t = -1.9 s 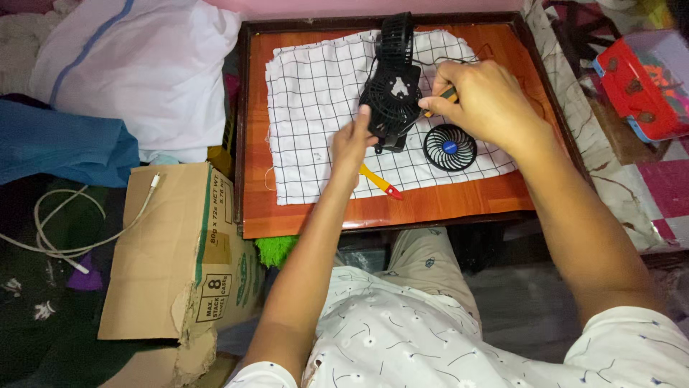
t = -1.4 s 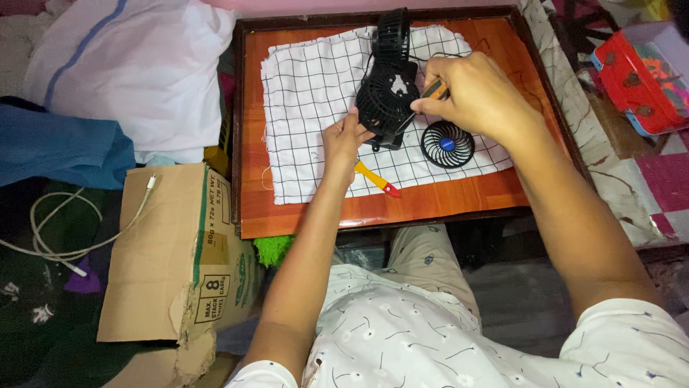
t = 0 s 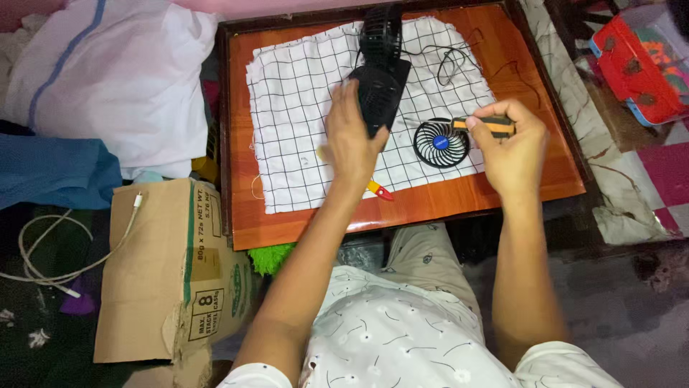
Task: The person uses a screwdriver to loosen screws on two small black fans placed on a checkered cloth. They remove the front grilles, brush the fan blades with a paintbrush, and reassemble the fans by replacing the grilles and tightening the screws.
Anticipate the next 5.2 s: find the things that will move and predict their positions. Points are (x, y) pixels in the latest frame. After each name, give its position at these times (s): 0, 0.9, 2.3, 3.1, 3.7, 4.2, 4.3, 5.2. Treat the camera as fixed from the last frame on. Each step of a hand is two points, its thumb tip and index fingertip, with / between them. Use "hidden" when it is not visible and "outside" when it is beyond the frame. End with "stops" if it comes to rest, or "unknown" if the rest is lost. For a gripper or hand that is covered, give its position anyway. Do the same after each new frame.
black dual-head fan: (381, 73) (368, 92) (355, 93) (355, 93) (360, 91) (362, 90) (357, 90) (355, 95)
round black fan grille with blue center: (440, 142) (440, 142) (440, 142) (440, 142) (441, 145) (421, 94) (410, 89) (309, 132)
orange and black screwdriver: (465, 124) (392, 175) (297, 180) (315, 171) stops
yellow paintbrush with red tip: (367, 183) (367, 183) (367, 183) (367, 183) (367, 183) (367, 183) (367, 183) (350, 178)
left hand: (385, 128)/(353, 81) (315, 103)/(312, 60) (286, 168)/(288, 153) (369, 99)/(379, 83) (397, 58)/(392, 34) (370, 73)/(374, 51) (368, 79)/(367, 67) (304, 121)/(304, 119)
right hand: (470, 121)/(479, 119) (393, 179)/(400, 174) (300, 186)/(313, 179) (436, 115)/(443, 99) (422, 171)/(449, 109) (396, 130)/(453, 60) (390, 121)/(442, 55) (357, 193)/(361, 170)

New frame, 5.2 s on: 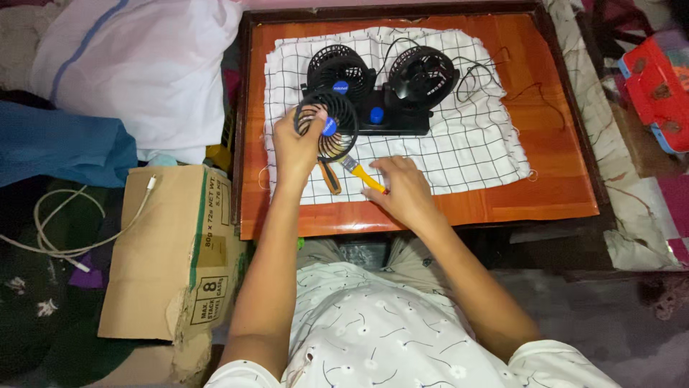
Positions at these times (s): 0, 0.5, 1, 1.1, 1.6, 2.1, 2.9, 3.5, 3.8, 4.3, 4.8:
round black fan grille with blue center: (327, 126) (359, 143) (413, 140) (410, 137) (404, 126) (408, 133) (401, 139) (401, 147) (406, 144) (407, 141) (411, 147)
yellow paintbrush with red tip: (364, 176) (436, 147) (454, 141) (464, 127) (432, 166) (488, 121) (465, 154) (497, 121) (471, 133) (499, 136) (481, 118)
left hand: (321, 114)/(322, 112) (345, 127)/(343, 118) (396, 134)/(398, 119) (395, 132)/(397, 115) (387, 130)/(382, 111) (389, 134)/(386, 118) (382, 136)/(380, 122) (381, 143)/(385, 130) (390, 142)/(387, 132) (400, 166)/(404, 171) (408, 174)/(405, 180)
right hand: (368, 191)/(375, 168) (448, 145)/(453, 135) (482, 137)/(489, 133) (474, 136)/(479, 133) (457, 159)/(461, 156) (491, 126)/(495, 123) (470, 145)/(469, 145) (498, 127)/(502, 121) (484, 134)/(486, 129) (513, 132)/(517, 127) (487, 117)/(492, 114)

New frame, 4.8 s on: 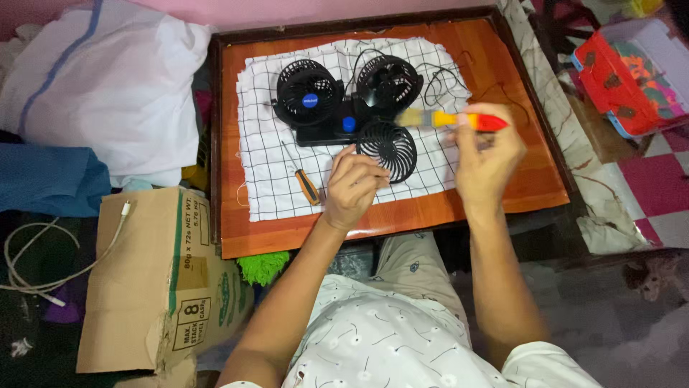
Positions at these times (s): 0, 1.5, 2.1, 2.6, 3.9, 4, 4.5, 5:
round black fan grille with blue center: (386, 152) (400, 146) (408, 95) (395, 94) stops
yellow paintbrush with red tip: (450, 120) (461, 158) stops
left hand: (386, 178)/(383, 184) (383, 132)/(380, 124) (360, 50)/(370, 44) (364, 70)/(369, 69) (384, 66)/(368, 78) (386, 67)/(362, 84) (388, 70)/(354, 90) (387, 93)/(356, 85)
right hand: (456, 118)/(460, 115) (386, 195)/(393, 114) (374, 125)/(419, 62) (370, 128)/(398, 66) (357, 115)/(425, 62) (357, 116)/(421, 57) (382, 129)/(418, 62) (375, 127)/(415, 62)

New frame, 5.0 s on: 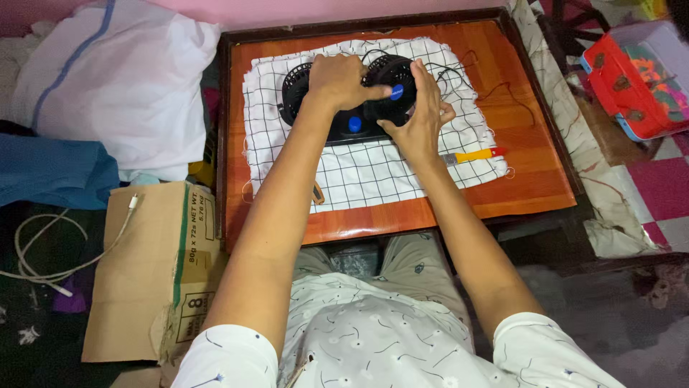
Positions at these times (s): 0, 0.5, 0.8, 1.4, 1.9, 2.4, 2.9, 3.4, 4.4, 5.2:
left hand: (388, 95)/(357, 87) (374, 103)/(371, 66) (372, 95)/(376, 55) (360, 94)/(381, 115) (374, 96)/(377, 96) (376, 95)/(380, 109) (394, 145)/(396, 146) (395, 144)/(399, 150) (388, 97)/(389, 117) (390, 90)/(393, 117)
right hand: (376, 127)/(414, 64) (396, 101)/(393, 41) (391, 99)/(396, 58) (399, 114)/(397, 102) (406, 119)/(399, 99) (405, 152)/(406, 146) (402, 154)/(401, 151) (399, 147)/(399, 144) (408, 117)/(411, 117) (402, 115)/(404, 112)

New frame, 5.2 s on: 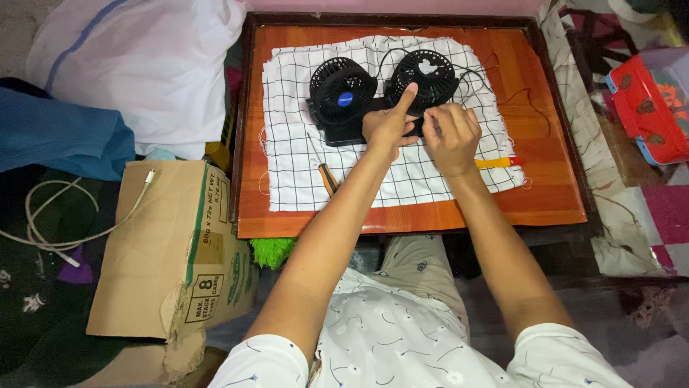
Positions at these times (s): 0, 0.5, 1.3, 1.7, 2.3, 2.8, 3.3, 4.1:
orange and black screwdriver: (324, 172) (324, 172) (324, 172) (324, 172) (324, 172) (324, 172) (390, 151) (476, 98)
left hand: (416, 87)/(413, 116) (415, 87)/(412, 116) (412, 85)/(412, 112) (416, 86)/(414, 113) (416, 86)/(411, 113) (403, 96)/(390, 117) (360, 130)/(356, 123) (411, 85)/(414, 107)
right hand: (426, 115)/(430, 112) (425, 114)/(427, 113) (435, 118)/(438, 102) (477, 167)/(463, 153) (452, 162)/(453, 147) (331, 203)/(340, 175) (417, 161)/(418, 148) (474, 94)/(508, 66)

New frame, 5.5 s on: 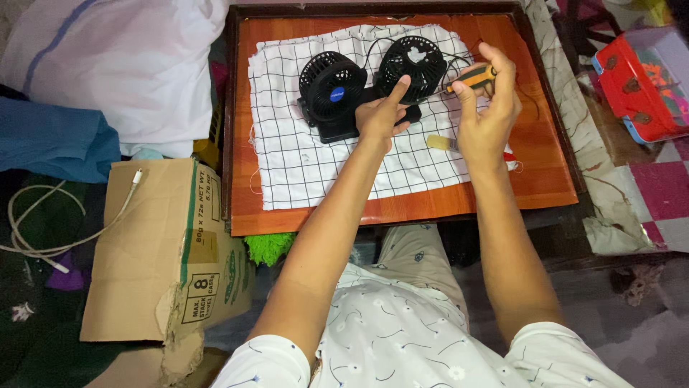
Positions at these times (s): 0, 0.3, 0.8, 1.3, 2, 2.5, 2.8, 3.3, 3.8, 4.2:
orange and black screwdriver: (458, 84) (457, 84) (458, 84) (455, 82) (448, 76) (446, 66) (442, 64) (448, 61) (439, 60) (439, 63)
right hand: (453, 80)/(482, 47) (452, 79)/(480, 48) (453, 81)/(479, 47) (446, 82)/(468, 50) (435, 80)/(463, 42) (455, 76)/(456, 48) (457, 66)/(448, 53) (440, 77)/(460, 49) (439, 69)/(441, 34) (439, 75)/(433, 41)

